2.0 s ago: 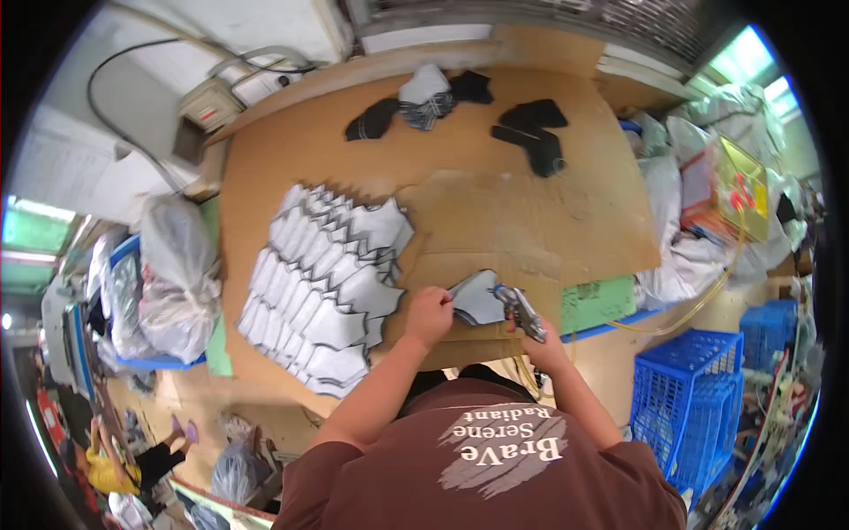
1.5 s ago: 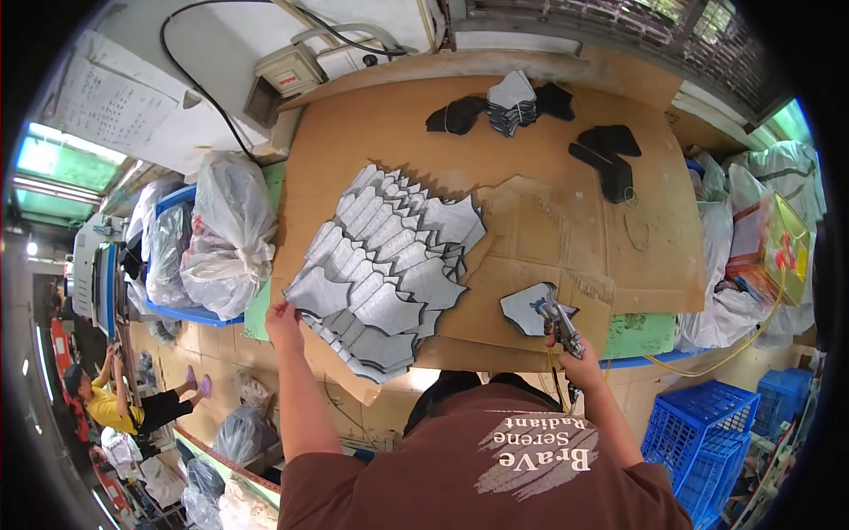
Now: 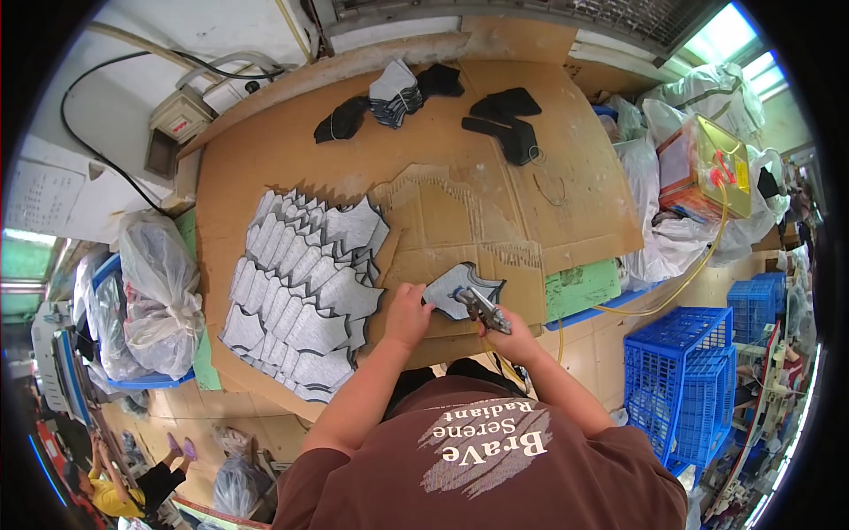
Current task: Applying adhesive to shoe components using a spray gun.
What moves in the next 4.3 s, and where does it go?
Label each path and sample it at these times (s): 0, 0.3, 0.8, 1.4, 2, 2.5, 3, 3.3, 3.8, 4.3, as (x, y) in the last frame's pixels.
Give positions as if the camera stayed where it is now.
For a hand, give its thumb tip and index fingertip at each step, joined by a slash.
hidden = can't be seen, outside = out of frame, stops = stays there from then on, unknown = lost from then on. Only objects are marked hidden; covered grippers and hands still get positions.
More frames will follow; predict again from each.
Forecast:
metal spray gun: (483, 309) (499, 302) (492, 305) (522, 298) (487, 303) (489, 311) (482, 317) (478, 318) (483, 315) (500, 306)
grey fabric shoe piece: (456, 290) (454, 292) (359, 314) (393, 312) (255, 334) (247, 337) stops
left hand: (431, 309)/(423, 290) (428, 306)/(422, 290) (324, 326)/(324, 321) (353, 320)/(354, 314) (237, 351)/(236, 348) (348, 312)/(346, 304) (429, 299)/(427, 298) stops
right hand: (484, 333)/(480, 326) (499, 329)/(491, 316) (498, 332)/(485, 318) (520, 327)/(508, 308) (494, 333)/(480, 317) (492, 341)/(481, 321) (487, 343)/(481, 333) (484, 344)/(478, 336) (484, 340)/(480, 332) (501, 334)/(493, 317)

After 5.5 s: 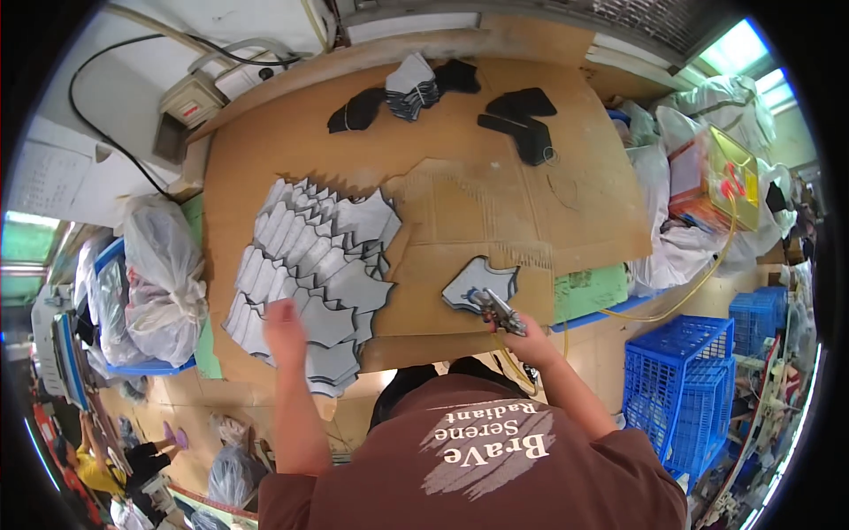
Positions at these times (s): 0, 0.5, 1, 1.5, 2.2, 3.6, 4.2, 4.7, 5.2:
metal spray gun: (499, 311) (492, 315) (514, 298) (497, 314) (507, 303) (513, 300) (523, 294) (523, 292) (510, 301)
grey fabric shoe piece: (475, 285) (481, 283) (474, 286) (480, 284) (282, 337) (275, 340) (275, 340) (275, 340) hidden
grey fabric shoe piece: hidden hidden hidden hidden (478, 286) (477, 285) (479, 286) (327, 331) (326, 356)
left hand: (288, 313)/(288, 303) (451, 303)/(443, 290) (450, 304)/(440, 292) (444, 297)/(440, 290) (253, 353)/(252, 349) (456, 303)/(447, 293) (452, 293)/(449, 292) (296, 353)/(295, 345) (285, 337)/(284, 332)
right hand: (505, 339)/(494, 324) (496, 342)/(491, 332) (510, 326)/(505, 314) (499, 340)/(490, 325) (514, 333)/(499, 312) (512, 327)/(504, 315) (523, 327)/(512, 307) (528, 322)/(513, 305) (515, 331)/(500, 315)

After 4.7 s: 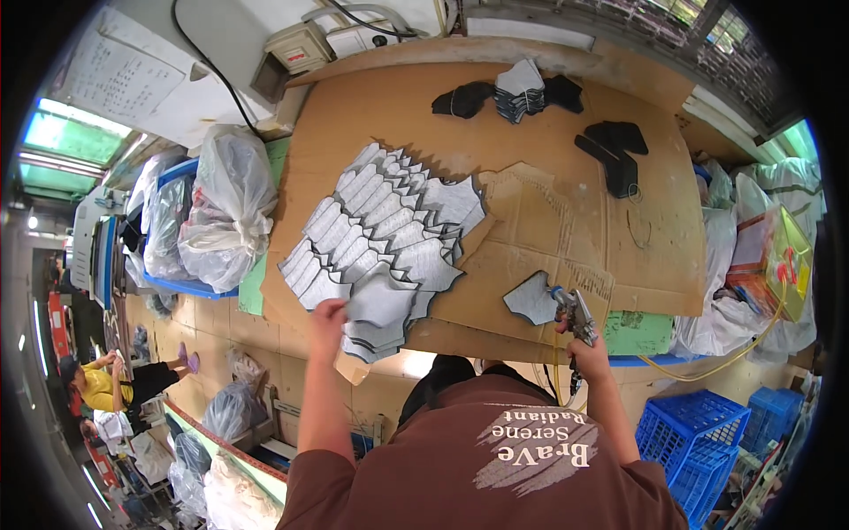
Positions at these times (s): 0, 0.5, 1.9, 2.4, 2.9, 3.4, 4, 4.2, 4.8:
metal spray gun: (576, 314) (562, 319) (566, 316) (566, 314) (624, 293) (624, 259) (613, 258) (615, 251) (622, 254)
stack of grey shoe pieces: (519, 90) (519, 90) (519, 90) (519, 90) (519, 90) (519, 90) (526, 89) (521, 88) (529, 143)
grey fabric shoe piece: (379, 299) (372, 323) (335, 305) (335, 305) hidden hidden hidden hidden hidden
grey fabric shoe piece: (532, 299) (532, 299) (529, 299) (528, 297) (366, 294) (362, 322) hidden hidden hidden
left hand: (343, 312)/(344, 304) (338, 294)/(338, 289) (501, 306)/(495, 298) (498, 300)/(494, 296) (327, 301)/(326, 296) (316, 305)/(313, 301) (522, 123)/(508, 94) (506, 110)/(504, 91) (522, 149)/(516, 138)
right hand: (572, 344)/(563, 324) (558, 349)/(549, 330) (559, 339)/(554, 326) (560, 340)/(555, 328) (620, 326)/(611, 301) (620, 280)/(617, 269) (615, 267)/(631, 269) (613, 262)/(630, 260) (548, 138)/(548, 153)

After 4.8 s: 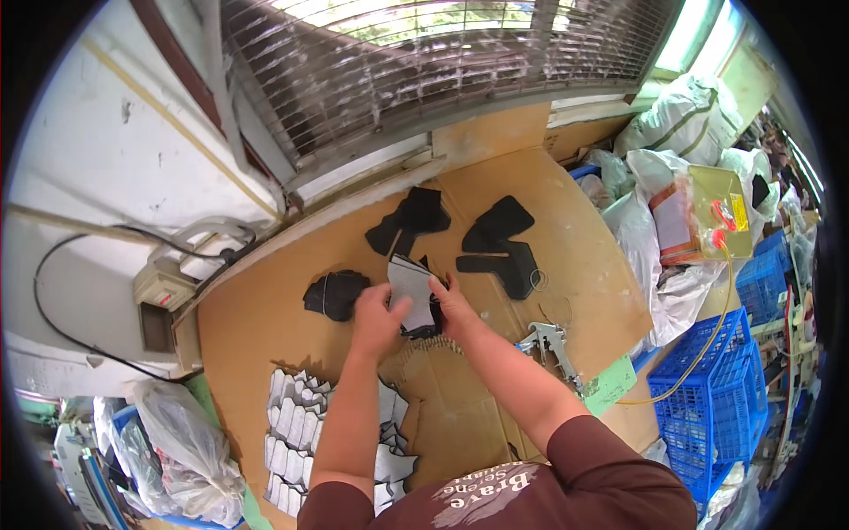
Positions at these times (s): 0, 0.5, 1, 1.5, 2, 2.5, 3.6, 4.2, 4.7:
stack of grey shoe pieces: (414, 297) (465, 340) (509, 386) (534, 416) (527, 370) (541, 382) (496, 448) (492, 436) (481, 441)
thin rubber band: hidden (432, 353) (500, 414) (533, 471) hidden hidden outside stops
left hand: (409, 307)/(399, 293) (426, 346)/(425, 338) (483, 418)/(474, 416) (491, 428)/(485, 427) (532, 465)/(529, 465) (392, 478)/(383, 461) (469, 457)/(443, 422) (496, 457)/(474, 417) (473, 418)/(475, 413)
right hand: (429, 277)/(437, 277) (479, 323)/(456, 317) (521, 367)/(496, 357) (542, 391)/(514, 381) (550, 354)/(531, 342) (563, 363)/(533, 356) (495, 441)/(486, 414) (497, 441)/(486, 407) (496, 442)/(482, 409)

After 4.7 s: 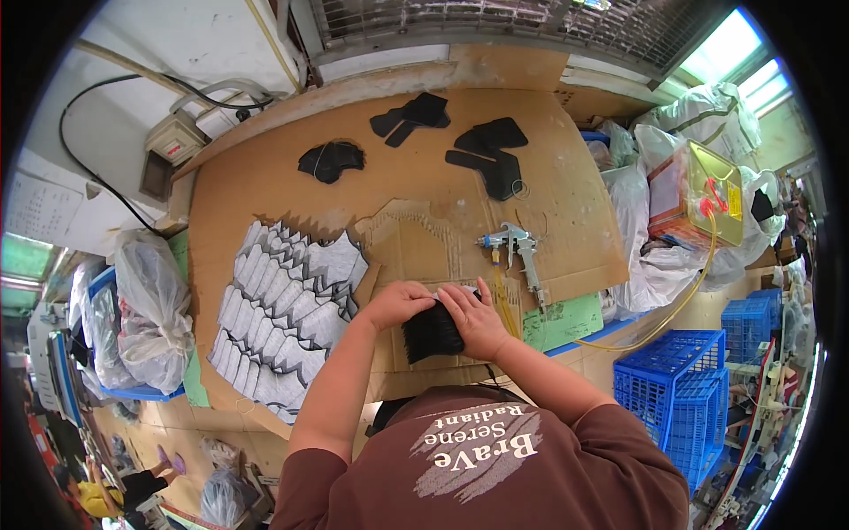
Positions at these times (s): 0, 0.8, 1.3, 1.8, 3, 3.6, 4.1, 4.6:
metal spray gun: (517, 245) (517, 245) (517, 245) (517, 245) (549, 307) (474, 344) (464, 347) (473, 341)
stack of grey shoe pieces: (432, 329) (456, 328) (455, 343) (444, 334) (436, 344) stops
left hand: (429, 303)/(432, 302) (426, 293)/(444, 285) (390, 307)/(413, 293) (421, 335)/(408, 321) (405, 332)/(397, 325) (403, 325)/(404, 323) stops
right hand: (448, 339)/(439, 293) (471, 343)/(453, 301) (457, 349)/(445, 313) (467, 289)/(483, 263) (535, 332)/(527, 323) (467, 370)/(463, 355) (463, 372)/(458, 361) (468, 365)/(465, 357)

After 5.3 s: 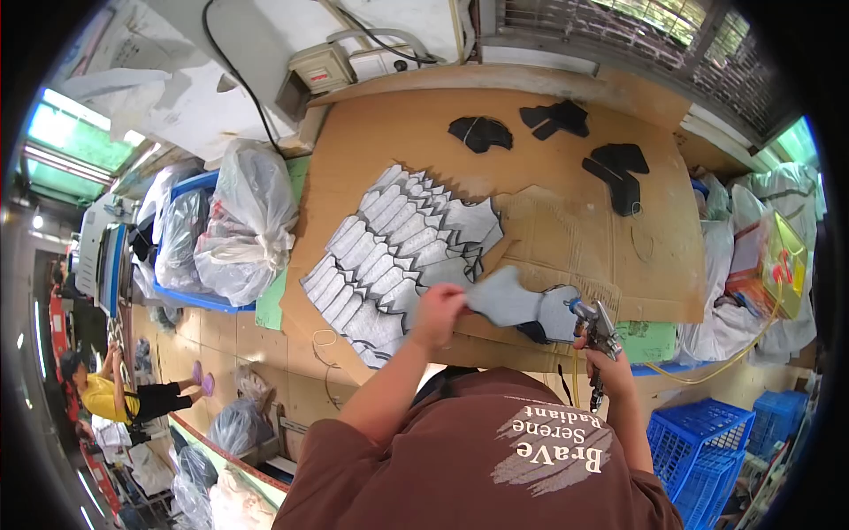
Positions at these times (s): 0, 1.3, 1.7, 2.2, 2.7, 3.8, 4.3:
metal spray gun: (598, 327) (574, 329) (567, 330) (577, 328) (599, 329) (574, 332) (575, 330)
grey fabric shoe piece: (557, 313) (557, 313) (562, 307) (561, 308) (557, 306) (376, 230) (376, 230)
left hand: (457, 299)/(458, 297) (486, 307)/(482, 298) (524, 308)/(522, 300) (521, 306)/(521, 300) (511, 293)/(510, 291) (523, 304)/(523, 288) (521, 303)/(525, 293)
right hand: (585, 353)/(583, 341) (565, 357)/(560, 344) (557, 357)/(556, 344) (564, 352)/(562, 343) (580, 352)/(578, 340) (560, 357)/(557, 346) (558, 355)/(558, 343)

